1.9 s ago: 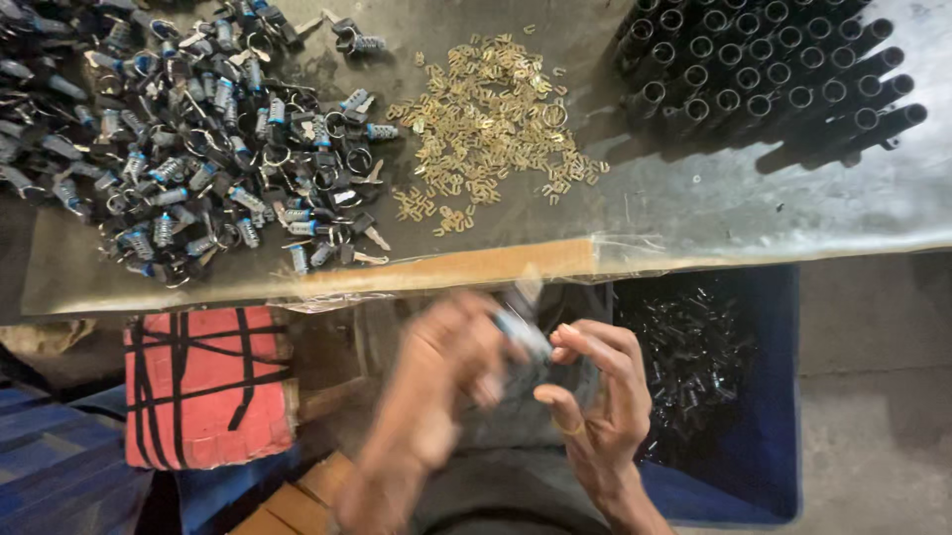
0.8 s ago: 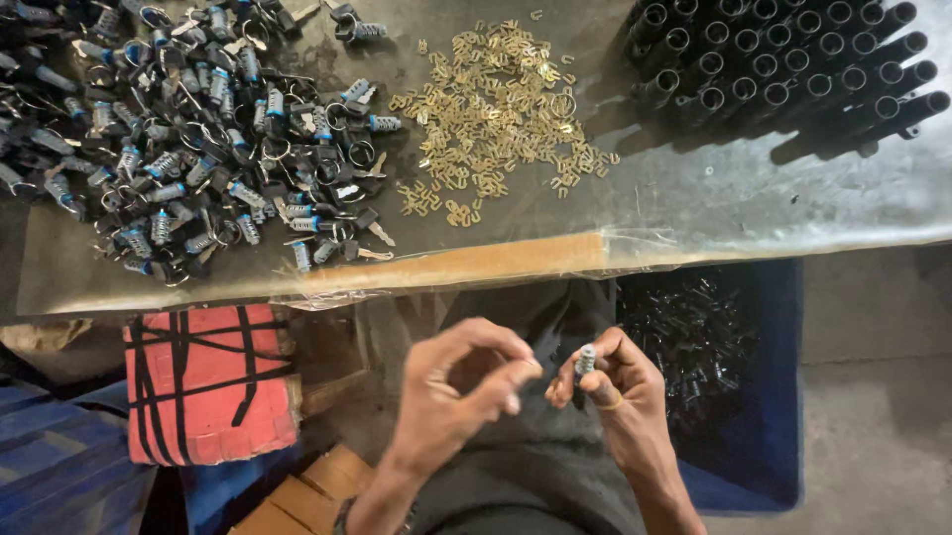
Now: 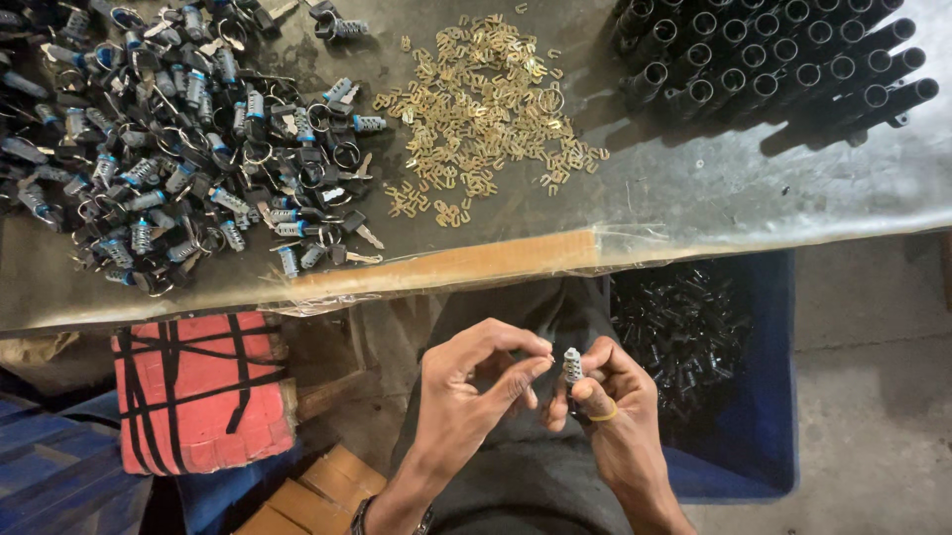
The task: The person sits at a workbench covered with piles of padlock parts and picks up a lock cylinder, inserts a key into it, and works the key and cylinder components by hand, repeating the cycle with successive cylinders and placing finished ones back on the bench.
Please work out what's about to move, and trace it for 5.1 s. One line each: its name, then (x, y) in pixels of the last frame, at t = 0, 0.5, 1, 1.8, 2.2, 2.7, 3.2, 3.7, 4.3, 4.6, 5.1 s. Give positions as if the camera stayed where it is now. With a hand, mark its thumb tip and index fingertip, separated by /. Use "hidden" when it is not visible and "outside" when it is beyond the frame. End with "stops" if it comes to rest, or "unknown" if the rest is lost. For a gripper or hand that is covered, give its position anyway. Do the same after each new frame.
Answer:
silver and blue lock cylinder with keys: (573, 367) (567, 369) (563, 368) (546, 372) (518, 382) (554, 369) (587, 404) (594, 411) hidden hidden hidden
black tubular lock housing: (747, 101) (747, 101) (747, 101) (747, 101) (767, 94) (708, 368) (648, 411) (626, 412) (651, 414) hidden hidden
silver and blue lock cylinder with keys: (290, 229) (290, 229) (290, 229) (290, 229) (290, 229) (290, 229) (290, 229) (290, 229) (290, 229) (307, 235) (333, 246)
left hand: (544, 364)/(542, 351) (545, 375)/(544, 361) (544, 380)/(543, 367) (550, 385)/(563, 383) (517, 386)/(532, 388) (535, 379)/(584, 356) (560, 407)/(570, 449) (573, 426)/(543, 424) (600, 432)/(597, 384) (324, 262)/(312, 228) (318, 222)/(315, 222)
right hand: (580, 383)/(584, 374) (572, 388)/(580, 379) (566, 385)/(576, 382) (660, 330)/(656, 317) (741, 106)/(776, 74) (727, 394)/(711, 337) (683, 391)/(659, 389) (647, 391)/(640, 402) (671, 392)/(660, 397) (729, 347)/(740, 329) (519, 366)/(513, 346)

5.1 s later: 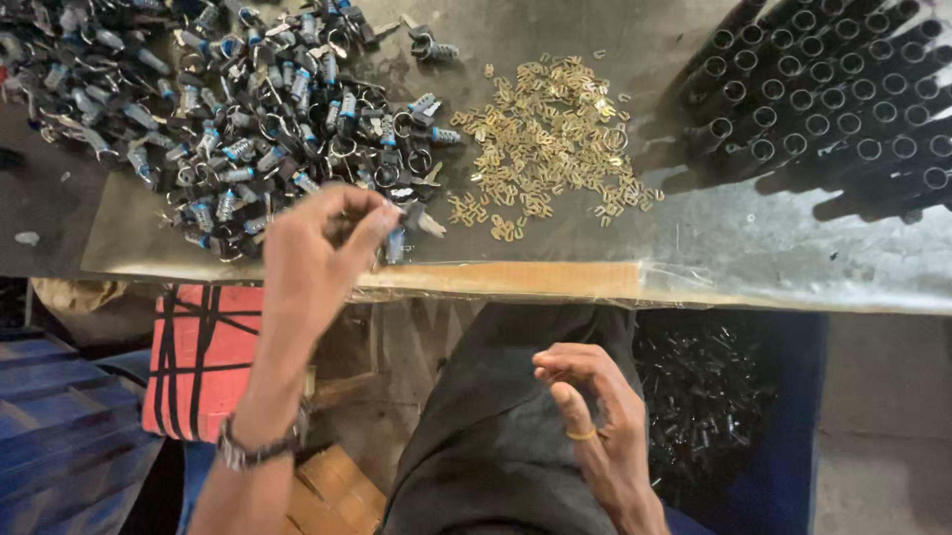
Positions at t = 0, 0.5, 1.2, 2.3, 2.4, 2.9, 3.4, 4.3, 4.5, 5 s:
silver and blue lock cylinder with keys: (394, 241) (623, 431) (662, 408) (621, 395) (619, 391) (606, 396) (608, 401) (533, 340) (558, 343) (563, 379)
black tubular lock housing: (744, 160) (744, 160) (744, 160) (744, 160) (744, 160) (744, 160) (744, 160) (764, 192) (733, 345) (652, 402)
left hand: (387, 216)/(383, 216) (572, 424)/(569, 455) (564, 299)/(553, 242) (577, 379)/(579, 370) (577, 381)/(580, 374) (593, 396)/(593, 381) (593, 401)/(586, 380) (528, 347)/(538, 343) (537, 342)/(575, 336) (533, 373)/(531, 415)
right hand: (551, 383)/(547, 363) (613, 440)/(621, 412) (653, 416)/(656, 398) (611, 406)/(607, 395) (623, 402)/(599, 389) (627, 412)/(607, 405) (624, 415)/(608, 415) (752, 210)/(791, 217) (730, 360)/(758, 332) (643, 428)/(651, 382)

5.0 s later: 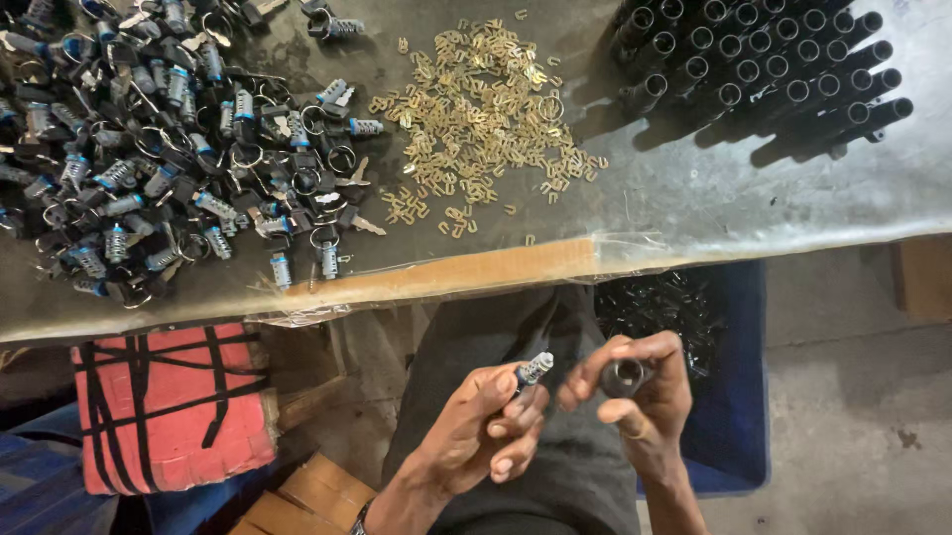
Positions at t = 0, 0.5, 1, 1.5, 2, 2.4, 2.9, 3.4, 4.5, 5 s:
silver and blue lock cylinder with keys: (534, 369) (559, 389) (565, 401) hidden hidden hidden hidden hidden hidden hidden
black tubular lock housing: (623, 376) (602, 395) (599, 399) hidden hidden hidden hidden hidden hidden hidden
silver and blue lock cylinder with keys: (274, 226) (274, 226) (274, 226) (274, 226) (452, 293) (578, 340) (594, 375) (575, 365) (554, 368) (558, 374)
small brass U-shaped clip: (530, 239) (530, 239) (530, 239) (530, 239) (530, 239) (530, 239) (534, 295) (538, 351) (541, 366) (548, 367)
left hand: (502, 368)/(507, 410) (541, 394)/(538, 436) (542, 414)/(523, 415) (560, 412)/(542, 371) (350, 219)/(345, 214) (514, 404)/(520, 384) (521, 300)/(524, 281) (526, 357)/(530, 341) (535, 371)/(531, 360) (542, 377)/(534, 370)
right hand: (619, 406)/(619, 355) (631, 386)/(609, 375) (614, 379)/(607, 382) (659, 375)/(662, 375) (550, 379)/(526, 366) (545, 345)/(512, 358) (591, 381)/(555, 375) (590, 370)/(550, 370) (562, 382)/(550, 372) (561, 395)/(556, 380)

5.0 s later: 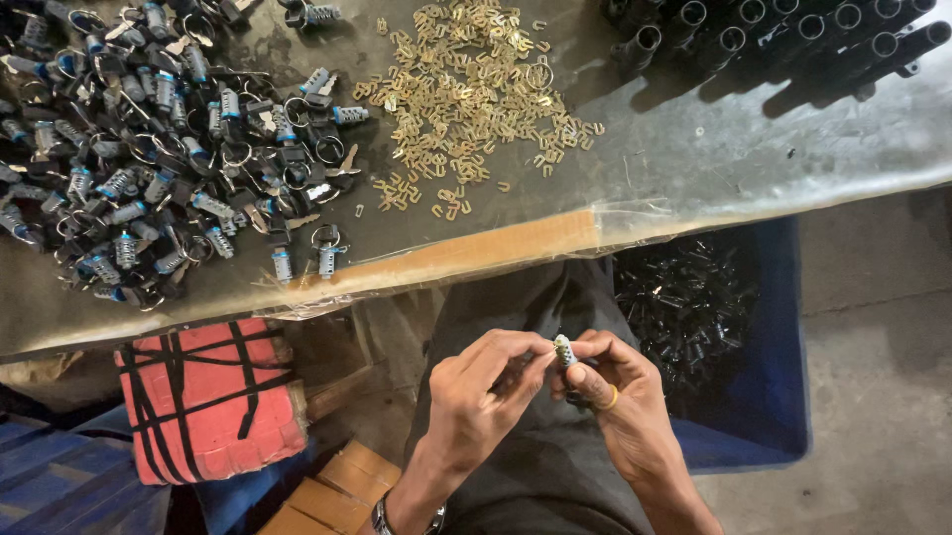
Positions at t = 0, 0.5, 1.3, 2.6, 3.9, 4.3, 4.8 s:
silver and blue lock cylinder with keys: (565, 352) (567, 362) (515, 338) (565, 365) hidden hidden hidden
black tubular lock housing: (849, 68) (849, 68) (882, 62) (609, 365) hidden hidden hidden
left hand: (548, 357)/(538, 349) (553, 366)/(554, 343) (518, 343)/(523, 337) (551, 381)/(536, 409) (330, 214)/(312, 168) (314, 208)/(307, 195) (357, 213)/(351, 199)
right hand: (571, 373)/(566, 359) (571, 383)/(572, 362) (844, 75)/(899, 56) (625, 357)/(616, 343) (643, 318)/(637, 302) (477, 339)/(458, 329) (479, 289)/(445, 271)

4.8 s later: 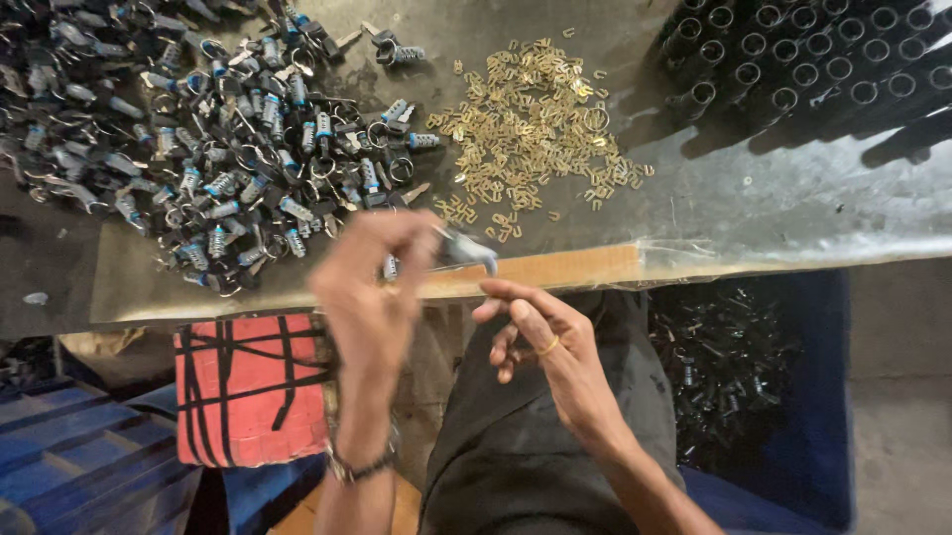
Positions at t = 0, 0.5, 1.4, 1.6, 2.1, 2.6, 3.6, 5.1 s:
silver and blue lock cylinder with keys: (473, 253) (411, 188) (603, 359) (597, 357) (603, 374) (594, 387) (556, 361) (601, 391)
black tubular lock housing: (763, 116) (763, 116) (763, 116) (763, 116) (763, 116) (763, 116) (763, 116) (638, 393)
left hand: (423, 228)/(420, 215) (395, 219)/(380, 193) (506, 303)/(484, 245) (493, 317)/(485, 313) (552, 362)/(567, 341) (575, 390)/(569, 379) (564, 366)/(562, 361) (583, 390)/(583, 426)
right hand: (523, 308)/(491, 289) (508, 340)/(487, 333) (581, 374)/(560, 346) (594, 370)/(566, 380) (621, 383)/(585, 391) (602, 410)/(575, 392) (764, 193)/(786, 175) (629, 408)/(638, 389)

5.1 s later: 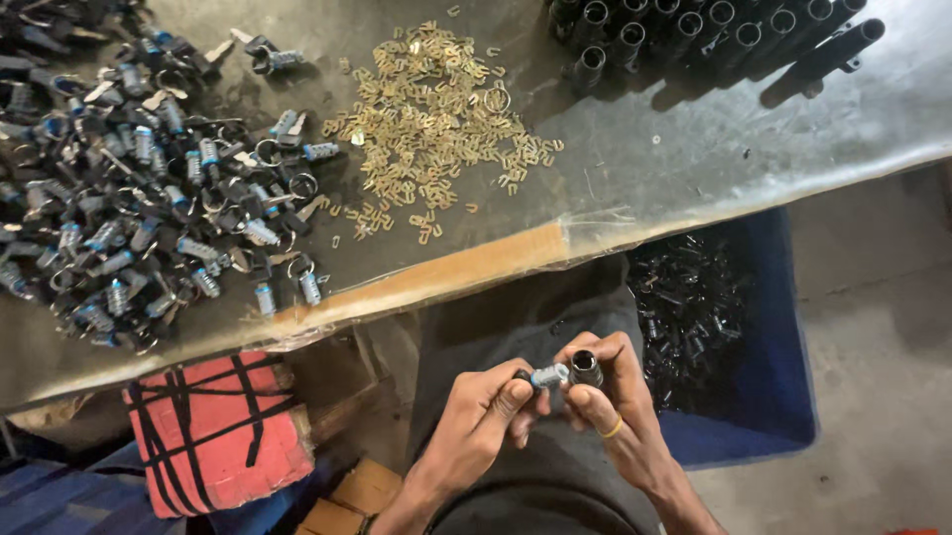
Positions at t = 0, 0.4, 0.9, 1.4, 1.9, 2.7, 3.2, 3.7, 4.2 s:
silver and blue lock cylinder with keys: (547, 376) (532, 357) (535, 367) (543, 378) (577, 367) (493, 328) (508, 310) (491, 219) (482, 203)
black tubular lock housing: (586, 369) (595, 370) (585, 378) (597, 383) (622, 364) (625, 278) (649, 313) (654, 321) (652, 348)
left hand: (528, 380)/(536, 412) (507, 358)/(521, 399) (509, 369)/(512, 409) (524, 390)/(500, 395) (551, 378)/(539, 392) (469, 339)/(488, 382) (484, 321)/(505, 363) (489, 234)/(478, 193) (592, 351)/(590, 320)
right hand: (579, 385)/(587, 364) (608, 383)/(597, 351) (567, 399)/(594, 359) (584, 386)/(598, 365) (643, 356)/(621, 349) (591, 283)/(594, 269) (610, 325)/(619, 292) (615, 332)/(629, 297) (597, 367)/(625, 291)

